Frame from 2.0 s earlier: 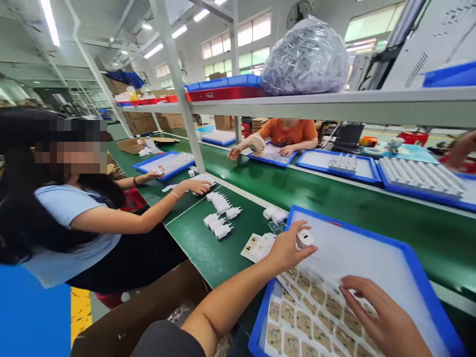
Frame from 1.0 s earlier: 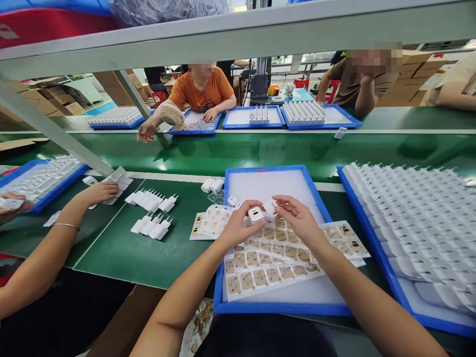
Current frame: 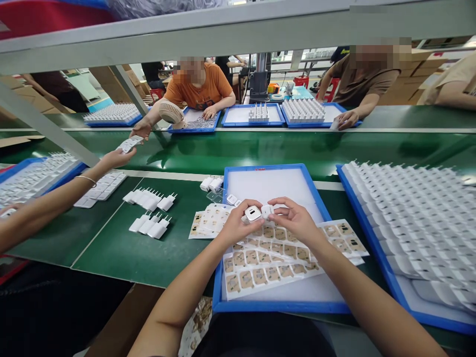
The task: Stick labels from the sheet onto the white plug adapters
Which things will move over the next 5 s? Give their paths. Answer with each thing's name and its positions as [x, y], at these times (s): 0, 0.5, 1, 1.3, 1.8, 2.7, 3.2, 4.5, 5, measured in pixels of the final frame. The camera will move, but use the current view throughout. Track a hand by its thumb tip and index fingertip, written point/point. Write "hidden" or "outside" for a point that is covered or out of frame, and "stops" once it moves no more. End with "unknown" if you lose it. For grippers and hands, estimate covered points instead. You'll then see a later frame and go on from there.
right hand: [268, 215]/[269, 205] [269, 218]/[265, 203] [262, 224]/[260, 211] [266, 220]/[265, 206] [267, 222]/[262, 206] [266, 221]/[261, 204] [267, 222]/[261, 204] [266, 225]/[260, 208] [266, 224]/[263, 209]

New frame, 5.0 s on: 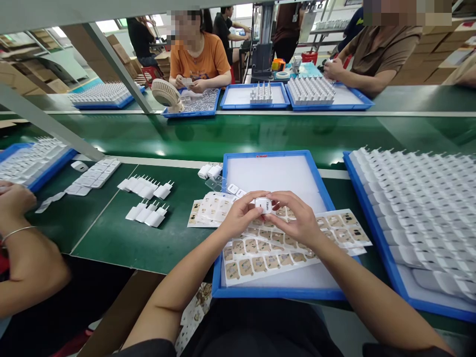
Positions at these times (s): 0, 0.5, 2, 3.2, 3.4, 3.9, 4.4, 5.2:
white plug adapter: [263, 205] [257, 208] [264, 207] [260, 210] [259, 207] [262, 207] [230, 176] hidden
left hand: [266, 208]/[270, 195] [265, 207]/[270, 197] [265, 216]/[270, 190] [258, 198]/[269, 204] [261, 202]/[270, 202] [275, 218]/[265, 189] [234, 181]/[228, 167] [198, 165]/[195, 162]
right hand: [267, 214]/[265, 199] [266, 215]/[260, 204] [270, 215]/[266, 196] [263, 217]/[260, 201] [265, 215]/[262, 198] [266, 213]/[263, 198] [267, 210]/[261, 195] [264, 213]/[256, 206]

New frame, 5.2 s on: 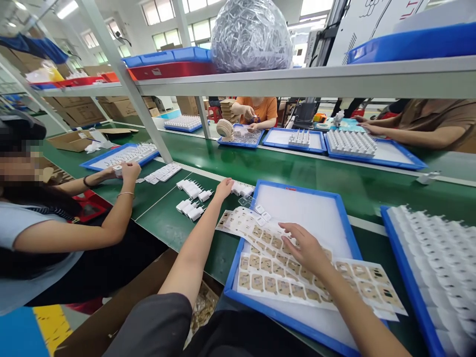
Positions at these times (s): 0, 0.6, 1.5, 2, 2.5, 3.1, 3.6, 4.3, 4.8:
bunch of white plug adapters: [242, 189] [245, 189] [233, 158] [225, 154] [223, 154] [185, 161] [150, 179] [162, 188] [162, 188]
left hand: [236, 183]/[233, 181] [252, 197]/[241, 179] [224, 155]/[239, 153] [213, 155]/[226, 151] [209, 154]/[224, 151] [173, 162]/[189, 160] [166, 181]/[155, 178] [169, 180]/[158, 173] [256, 211]/[253, 201]
right hand: [285, 236]/[279, 227] [286, 237]/[278, 228] [285, 238]/[279, 241] [289, 236]/[283, 238] [286, 237]/[282, 239] [286, 237]/[284, 236] [283, 239]/[282, 237] [278, 239]/[276, 229] [280, 243]/[276, 238]

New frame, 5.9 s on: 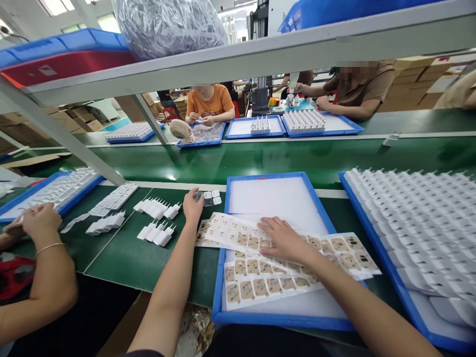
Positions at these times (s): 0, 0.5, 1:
left hand: [203, 196]/[199, 189] [206, 196]/[207, 194] [245, 220]/[244, 210]

